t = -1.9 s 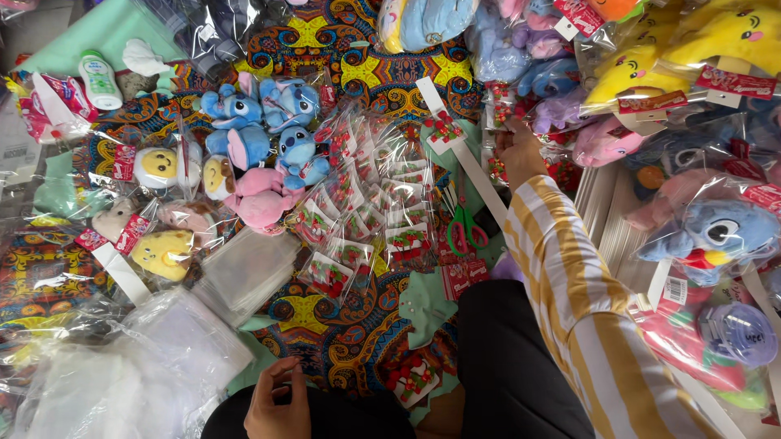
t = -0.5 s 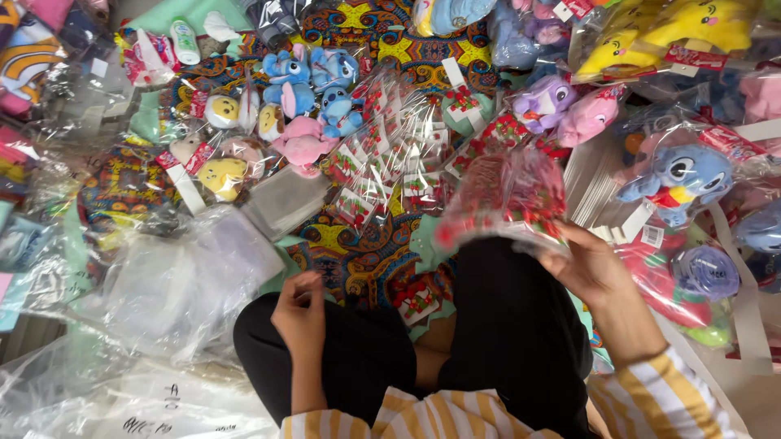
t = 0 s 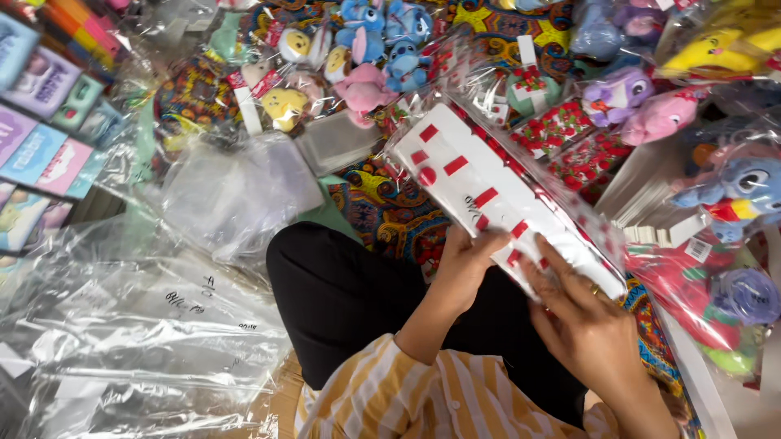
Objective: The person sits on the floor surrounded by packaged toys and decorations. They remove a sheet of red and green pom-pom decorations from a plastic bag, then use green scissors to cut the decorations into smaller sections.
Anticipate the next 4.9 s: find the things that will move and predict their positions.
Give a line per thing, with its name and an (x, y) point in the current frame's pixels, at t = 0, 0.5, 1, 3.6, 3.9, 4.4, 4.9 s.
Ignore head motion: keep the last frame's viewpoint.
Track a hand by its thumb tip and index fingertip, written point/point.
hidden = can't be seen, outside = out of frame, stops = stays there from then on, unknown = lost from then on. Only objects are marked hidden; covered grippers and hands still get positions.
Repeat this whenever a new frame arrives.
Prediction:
large clear plastic bag: (500, 201) (532, 244) (485, 278) (400, 230) (432, 241) (494, 269) (494, 236)
white card of red and green pom-poms: hidden hidden hidden (470, 229) (518, 261) (591, 290) (569, 242)
white card of red and green pom-poms: (488, 210) (512, 250) (476, 278) (354, 241) (390, 253) (431, 268) (434, 231)
left hand: (509, 234)/(496, 208) (492, 269)/(487, 256) (463, 287)/(463, 281) (349, 259)/(342, 240) (379, 268)/(376, 256) (416, 269)/(415, 246) (437, 230)/(427, 195)
right hand: (544, 305)/(525, 259) (518, 143)/(533, 79) (495, 161)/(490, 156) (468, 274)/(497, 280) (542, 274)/(535, 246) (592, 318)/(554, 256) (551, 250)/(573, 193)

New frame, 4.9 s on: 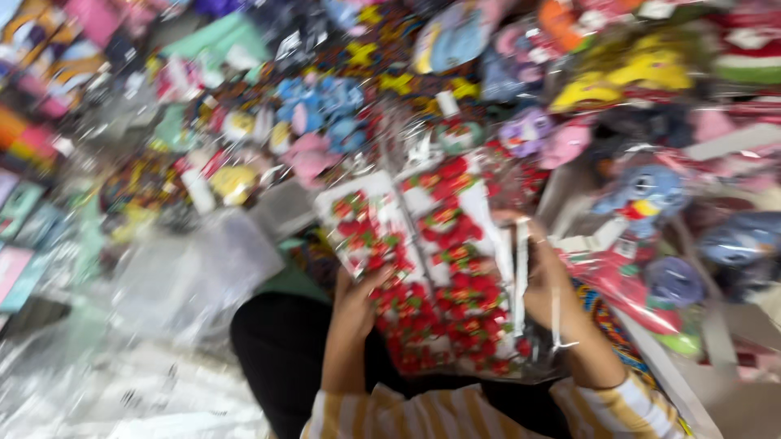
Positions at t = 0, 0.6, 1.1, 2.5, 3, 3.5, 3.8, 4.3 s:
large clear plastic bag: (439, 268) (381, 303) (358, 283) (240, 280) (334, 231) (407, 333) (445, 356) (393, 337)
white card of red and green pom-poms: (464, 262) (398, 286) (382, 263) (362, 235) (356, 261) stops
white card of red and green pom-poms: (384, 274) (331, 321) (317, 290) (219, 315) (330, 247) (421, 370) (460, 366) (434, 351)
left hand: (387, 272)/(374, 243) (332, 311)/(321, 277) (325, 291)/(309, 266) (205, 315)/(191, 313) (299, 245)/(291, 241) (417, 329)/(372, 229) (416, 323)/(421, 328) (350, 311)/(358, 307)
right hand: (488, 272)/(494, 218) (442, 270)/(435, 265) (406, 301)/(406, 267) (382, 227)/(397, 219) (430, 243)/(430, 225) (435, 326)/(422, 315) (525, 319)/(473, 326) (478, 289)/(473, 299)

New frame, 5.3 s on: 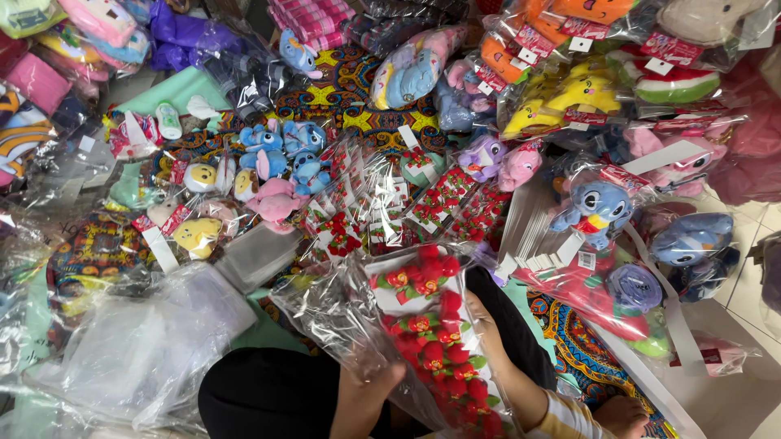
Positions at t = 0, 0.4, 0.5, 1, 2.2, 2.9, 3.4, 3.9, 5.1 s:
large clear plastic bag: (390, 341) (377, 322) (363, 317) (382, 318) (394, 282) (315, 300) outside outside outside
white card of red and green pom-poms: (439, 348) (406, 326) (397, 320) (407, 332) (390, 283) (467, 239) (501, 221) (441, 244) (366, 300)
left hand: (391, 362)/(382, 330) (346, 329)/(364, 335) (343, 326)/(355, 350) (371, 324)/(358, 296) (378, 296)/(369, 263) (247, 313)/(249, 307) outside unknown
right hand: (481, 322)/(465, 294) (470, 263)/(468, 277) (446, 280)/(444, 249) (444, 317)/(407, 324) (419, 329)/(417, 281) (490, 273)/(486, 236) (515, 249)/(522, 219) (459, 271)/(460, 239) (416, 246)/(431, 241)

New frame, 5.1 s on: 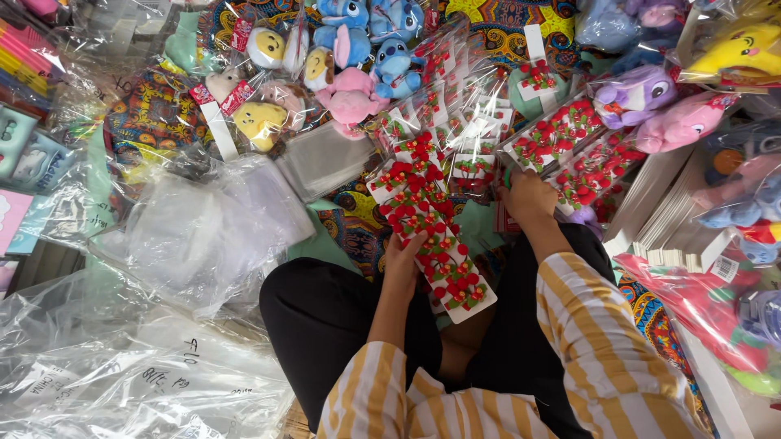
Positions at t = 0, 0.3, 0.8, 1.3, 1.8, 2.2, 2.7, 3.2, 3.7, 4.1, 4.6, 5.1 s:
white card of red and green pom-poms: (432, 240) (431, 236) (467, 212) (460, 216) (514, 226) (597, 268) (528, 338) (495, 335) (490, 336) (478, 334) stops
green-handled scissors: (508, 180) (547, 169) (610, 225) (587, 218) stops
left hand: (426, 232)/(413, 220) (435, 237)/(424, 229) (465, 205)/(453, 197) (440, 211)/(434, 211) (460, 249)/(444, 243) (443, 274)/(416, 244) (537, 294)/(510, 245) (517, 296)/(496, 267) (484, 263)/(478, 272) (481, 287)/(468, 263) (466, 267)/(459, 267) (491, 289)/(480, 283)
right hand: (499, 188)/(517, 186) (538, 165)/(549, 171) (654, 240)/(636, 248) (615, 254)/(626, 243) (627, 254)/(624, 242) (711, 244)/(708, 235) (623, 260)/(627, 221) (526, 300)/(528, 281) (519, 290)/(523, 277) (519, 302)/(507, 286) (512, 287)/(508, 275) (500, 281)/(506, 252)

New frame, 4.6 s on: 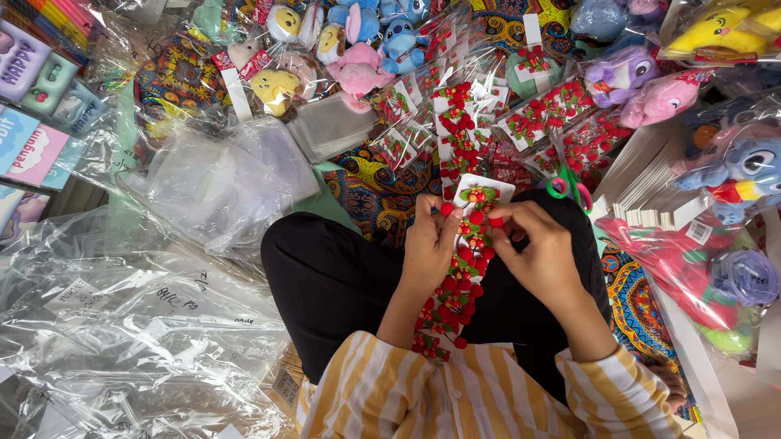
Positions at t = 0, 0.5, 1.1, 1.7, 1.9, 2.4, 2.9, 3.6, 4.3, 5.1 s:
white card of red and green pom-poms: (460, 266) (462, 264) (462, 263) (466, 258) (456, 248) (460, 241) (435, 244) (449, 271) (463, 270) (462, 272)
green-handled scissors: (565, 177) (565, 177) (565, 177) (565, 177) (565, 177) (560, 174) (588, 300) (574, 334) (579, 334) (585, 337)
left hand: (453, 212)/(447, 214) (474, 230)/(464, 223) (468, 225)/(473, 218) (470, 217)/(486, 201) (456, 207)/(473, 188) (474, 212)/(481, 185) (453, 224)/(465, 195) (481, 257)/(507, 233) (496, 262)/(523, 240) (492, 267)/(522, 245)
right hand: (493, 229)/(489, 216) (481, 218)/(487, 190) (477, 204)/(479, 180) (485, 191)/(485, 184) (565, 165)/(563, 157) (555, 191)/(584, 194) (631, 343)/(573, 328) (586, 404)/(584, 386) (599, 395)/(586, 378) (619, 394)/(613, 401)

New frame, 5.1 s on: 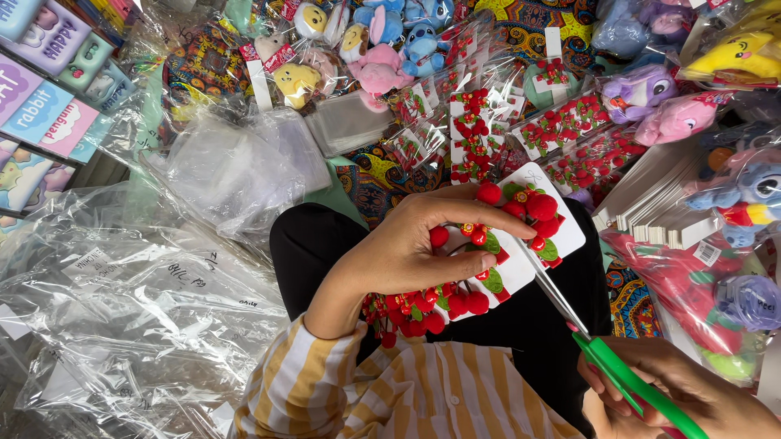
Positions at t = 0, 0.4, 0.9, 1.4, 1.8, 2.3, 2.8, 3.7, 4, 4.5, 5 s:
white card of red and green pom-poms: (470, 259) (472, 258) (475, 256) (493, 245) (499, 257) (496, 267) (497, 283) (481, 293) (454, 274) (408, 229) (454, 203)
green-handled scissors: (586, 340) (589, 341) (591, 341) (587, 343) (600, 348) (599, 353) (592, 339) (587, 343) (565, 329) (558, 300) (576, 269)
small card piece with red pom-poms: hidden hidden hidden hidden hidden hidden hidden (545, 230) (476, 197) (369, 156) (374, 154)
left hand: (500, 256)/(531, 236) (501, 260)/(529, 238) (504, 254)/(535, 222) (501, 200)/(474, 200) (515, 244)/(536, 235) (516, 260)/(548, 227) (535, 279)/(572, 248) (527, 280)/(566, 246) (473, 241)/(494, 191) (391, 167)/(386, 163) (438, 171)/(439, 157)
right hand: (617, 395)/(609, 405) (609, 390)/(610, 405) (604, 379)/(615, 404) (590, 403)/(607, 406) (658, 393)/(603, 371) (654, 407)/(619, 416) (620, 402)/(609, 403) (614, 395)/(588, 384) (594, 374)/(580, 387) (575, 343)/(568, 353) (589, 309)/(604, 307)

